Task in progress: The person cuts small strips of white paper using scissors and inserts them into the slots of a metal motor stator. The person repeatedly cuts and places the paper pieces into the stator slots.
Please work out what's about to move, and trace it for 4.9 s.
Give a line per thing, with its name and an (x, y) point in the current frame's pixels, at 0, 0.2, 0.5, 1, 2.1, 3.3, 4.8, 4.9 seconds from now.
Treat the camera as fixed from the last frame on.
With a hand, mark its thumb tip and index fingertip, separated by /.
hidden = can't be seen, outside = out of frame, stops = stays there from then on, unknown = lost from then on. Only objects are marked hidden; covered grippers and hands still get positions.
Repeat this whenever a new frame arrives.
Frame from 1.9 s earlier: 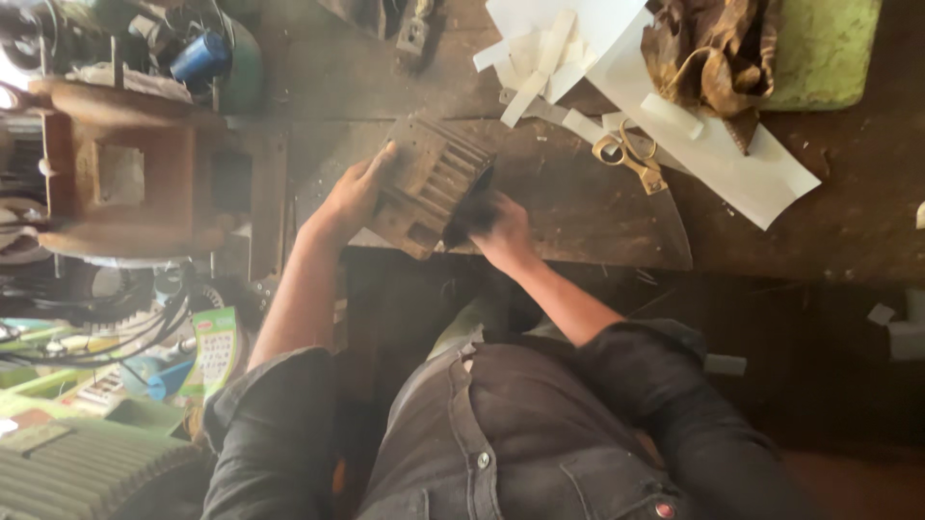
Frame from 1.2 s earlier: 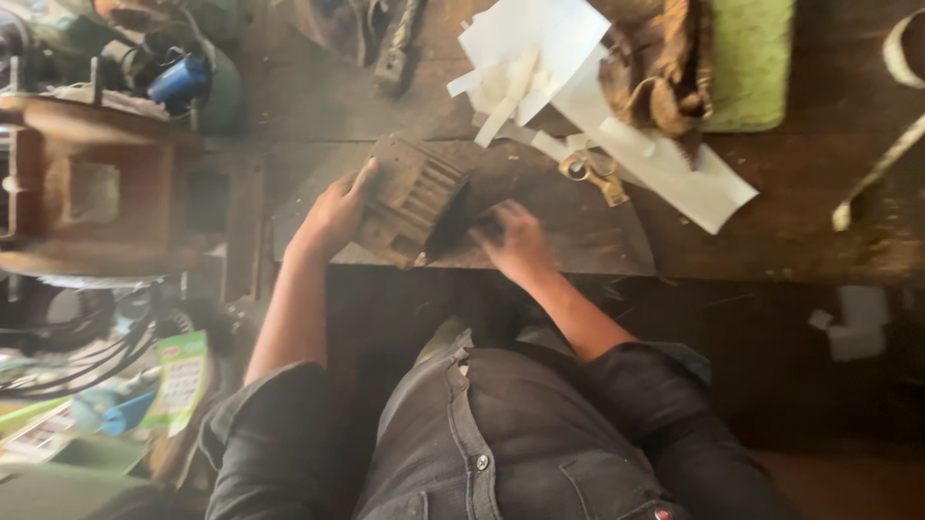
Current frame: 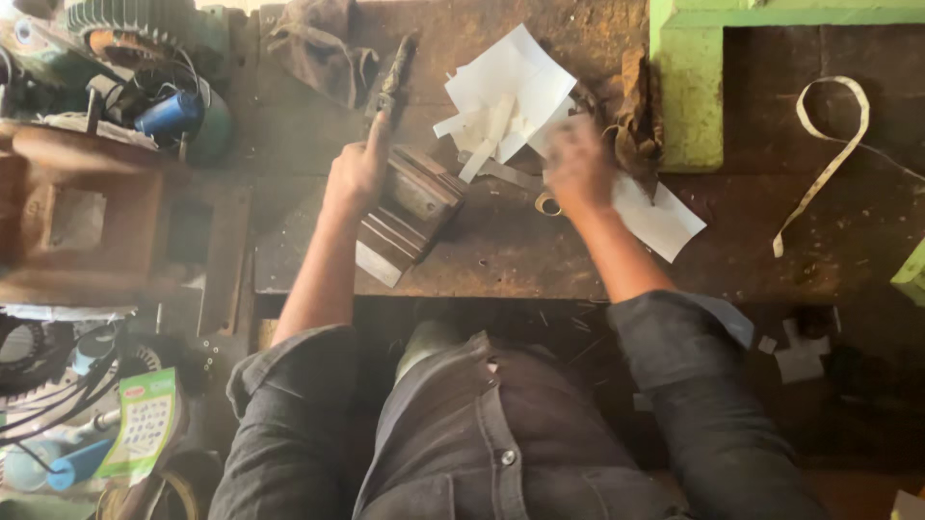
ribbed metal motor stator: (409, 207) (408, 211) (400, 231) (400, 229) (405, 212) stops
small white paper strip: hidden hidden (489, 132) (520, 182) (508, 296) (526, 231) (546, 293) (556, 255)
left hand: (383, 118)/(378, 159) (383, 138)/(377, 150) (358, 173)/(364, 177) (390, 144)/(367, 172) (505, 279)/(509, 268) (502, 268)/(502, 227) (540, 281)/(538, 271) (544, 250)/(544, 239)
right hand: (540, 150)/(541, 127) (493, 159)/(473, 139) (483, 157)/(476, 147) (528, 186)/(534, 173) (528, 289)/(531, 277) (542, 201)/(542, 186) (564, 287)/(570, 282) (565, 253)/(576, 239)

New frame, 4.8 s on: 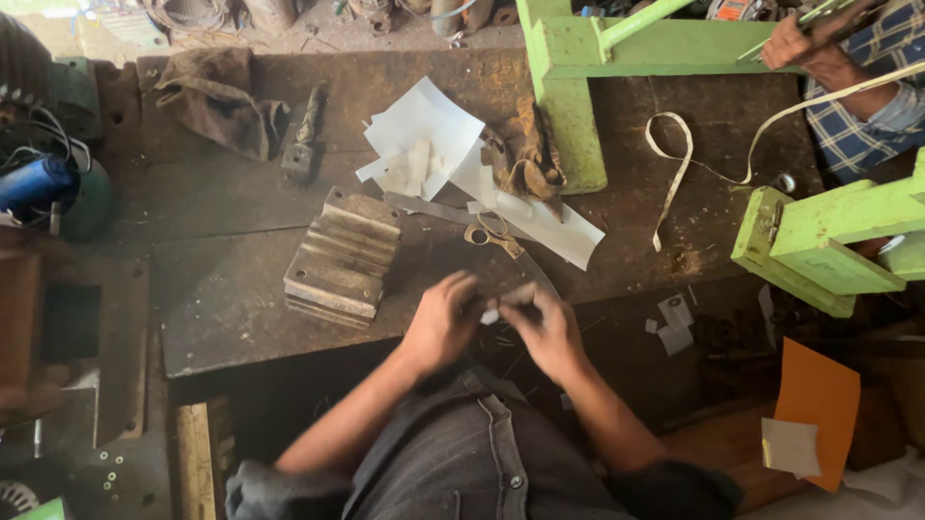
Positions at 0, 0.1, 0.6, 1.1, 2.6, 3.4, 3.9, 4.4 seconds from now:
brass-handled scissors: (512, 247) (512, 247) (475, 273) (488, 275) (516, 244) (546, 261) (502, 252) (488, 262)
small white paper strip: (490, 313) (490, 277) (450, 254) (451, 255) (440, 250) (497, 276) (459, 253) (463, 257)
left hand: (484, 303)/(480, 294) (479, 274)/(478, 264) (467, 294)/(469, 263) (467, 300)/(470, 263) (468, 267)/(479, 242) (489, 263)/(480, 256) (477, 285)/(482, 264) (473, 299)/(480, 267)
right hand: (504, 306)/(508, 300) (498, 274)/(504, 260) (485, 249)/(493, 232) (501, 290)/(501, 261) (494, 246)/(503, 245) (501, 266)/(500, 262) (491, 254)/(502, 238) (491, 263)/(495, 248)

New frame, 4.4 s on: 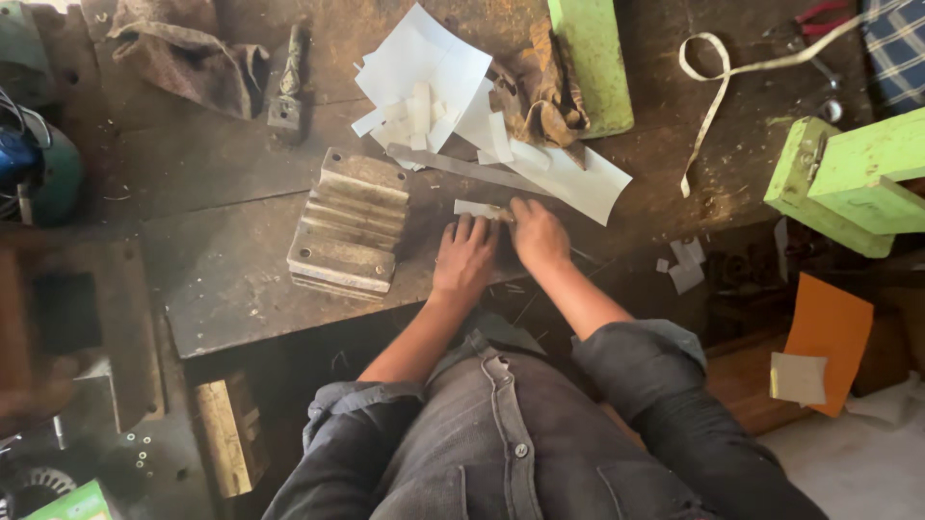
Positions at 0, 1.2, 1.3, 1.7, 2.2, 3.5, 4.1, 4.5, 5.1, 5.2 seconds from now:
ribbed metal motor stator: (351, 224) (351, 224) (351, 224) (362, 218) (356, 219) (343, 224) (370, 223) (396, 221) (411, 225) (411, 225)
brass-handled scissors: (504, 215) (515, 195) stops
small white paper strip: (476, 209) (472, 239) (463, 246) hidden hidden hidden hidden hidden hidden hidden
left hand: (488, 254)/(494, 219) (451, 238)/(451, 223) (434, 249)/(430, 224) (327, 210)/(309, 185) (327, 215)/(312, 196) (259, 228)/(271, 201) (312, 277)/(333, 262) (342, 249)/(344, 237) (366, 251)/(369, 247) (367, 252)/(368, 249)
right hand: (507, 214)/(510, 198) (460, 248)/(465, 221) (448, 252)/(455, 229) (384, 245)/(387, 238) (380, 244)/(381, 236) (387, 253)/(387, 238) (427, 233)/(417, 214) (457, 223)/(449, 215) (481, 230)/(476, 225) (479, 236)/(476, 230)

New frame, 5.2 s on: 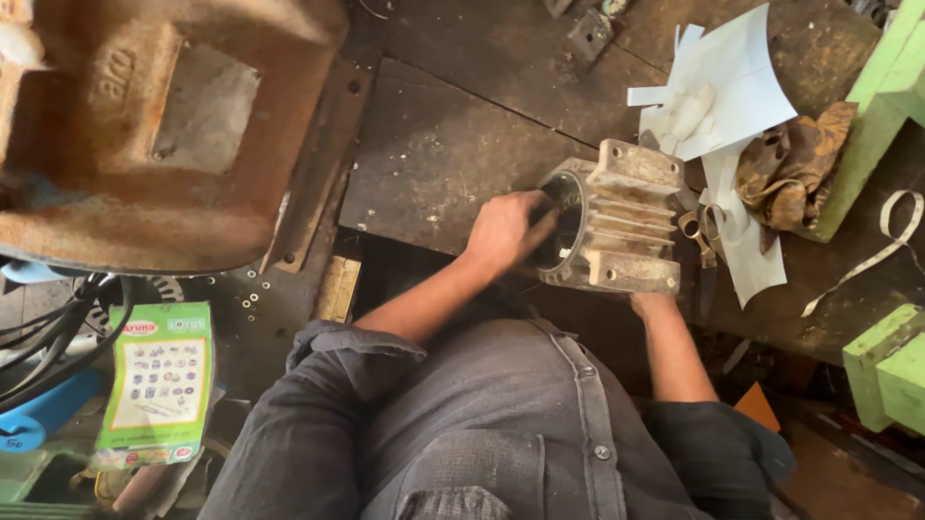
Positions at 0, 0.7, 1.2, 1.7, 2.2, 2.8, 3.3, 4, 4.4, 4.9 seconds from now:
small white paper strip: hidden (691, 96) (714, 267) (741, 309) (719, 314) (716, 280) (701, 291) (701, 304) (719, 288) (689, 286)
left hand: (554, 215)/(547, 209) (540, 208)/(532, 192) (714, 308)/(758, 283) (752, 323)/(762, 315) (760, 339)/(760, 326) (746, 328)/(746, 308) (713, 330)/(727, 298) (711, 322)/(705, 308) (731, 320)/(727, 307) (721, 304)/(719, 286)
right hand: (620, 244)/(616, 234) (672, 103)/(709, 103) (721, 253)/(724, 235) (741, 300)/(756, 289) (728, 277)/(735, 278) (704, 251)/(709, 253) (696, 264)/(708, 254) (693, 301)/(701, 298) (702, 281)/(708, 277) (698, 263)/(701, 259)

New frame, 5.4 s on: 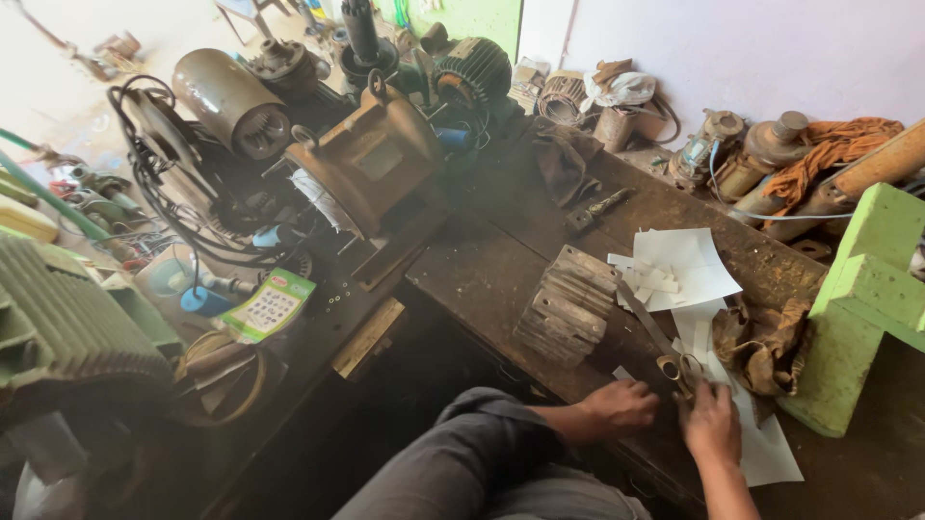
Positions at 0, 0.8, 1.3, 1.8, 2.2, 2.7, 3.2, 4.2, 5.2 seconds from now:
ribbed metal motor stator: (567, 305) (567, 305) (567, 305) (567, 305) (567, 305) (567, 305) (567, 305) (577, 305) (586, 307)
brass-handled scissors: (687, 381) (672, 395) (689, 398) (739, 452) (722, 414) (674, 414) (715, 395) (671, 411) (671, 411)
small white paper strip: (624, 377) (624, 376) (653, 403) (690, 436) (636, 374) (648, 388) (636, 378) (611, 356) hidden
left hand: (655, 425)/(652, 417) (639, 424)/(658, 393) (659, 415)/(687, 402) (700, 426)/(693, 407) (671, 405)/(678, 397) (639, 427)/(663, 405) (659, 407)/(687, 393) (594, 333)/(595, 320) (592, 333)/(589, 327)
right hand: (676, 388)/(695, 368) (657, 388)/(661, 372) (670, 380)/(686, 382) (702, 423)/(705, 419) (701, 399)/(719, 398) (677, 409)/(682, 400) (694, 392)/(725, 385) (609, 363)/(619, 352) (577, 338)/(587, 331)

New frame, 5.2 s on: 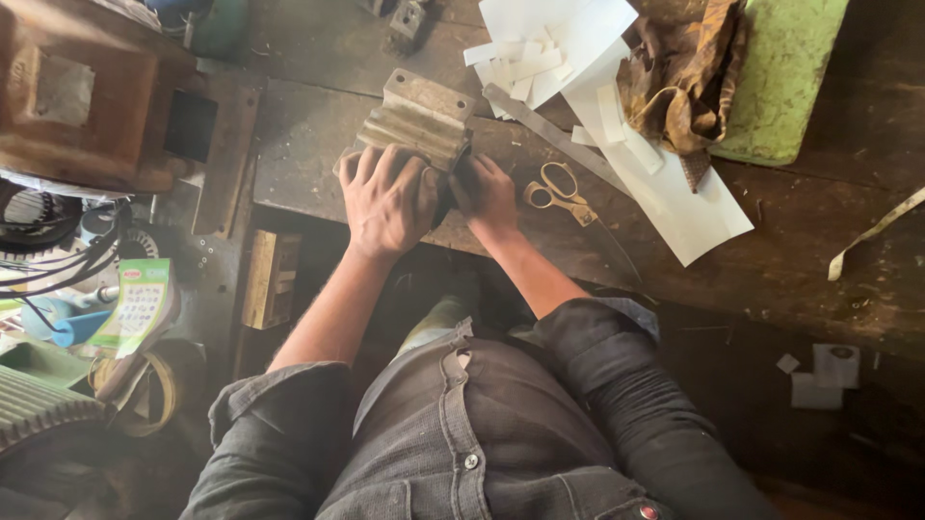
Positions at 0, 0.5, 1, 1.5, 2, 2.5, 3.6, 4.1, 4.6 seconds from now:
ribbed metal motor stator: (419, 142) (418, 140) (417, 152) (479, 172) (490, 182) (476, 176) (404, 148) stops
small white paper strip: hidden hidden hidden hidden hidden hidden (507, 264) (544, 302) (545, 299)
left hand: (430, 174)/(425, 168) (432, 176)/(425, 170) (338, 183)/(334, 160) (378, 153)/(380, 146) (416, 163)/(423, 155) (412, 159)/(418, 150) (510, 257)/(511, 237) (552, 290)/(554, 277) (548, 269)/(539, 255)
right hand: (450, 175)/(456, 162) (460, 188)/(460, 171) (469, 186)/(467, 164) (525, 228)/(535, 210) (521, 238)/(533, 224) (557, 182)/(574, 178) (530, 259)/(536, 247) (566, 300)/(578, 296) (568, 272)/(575, 262)

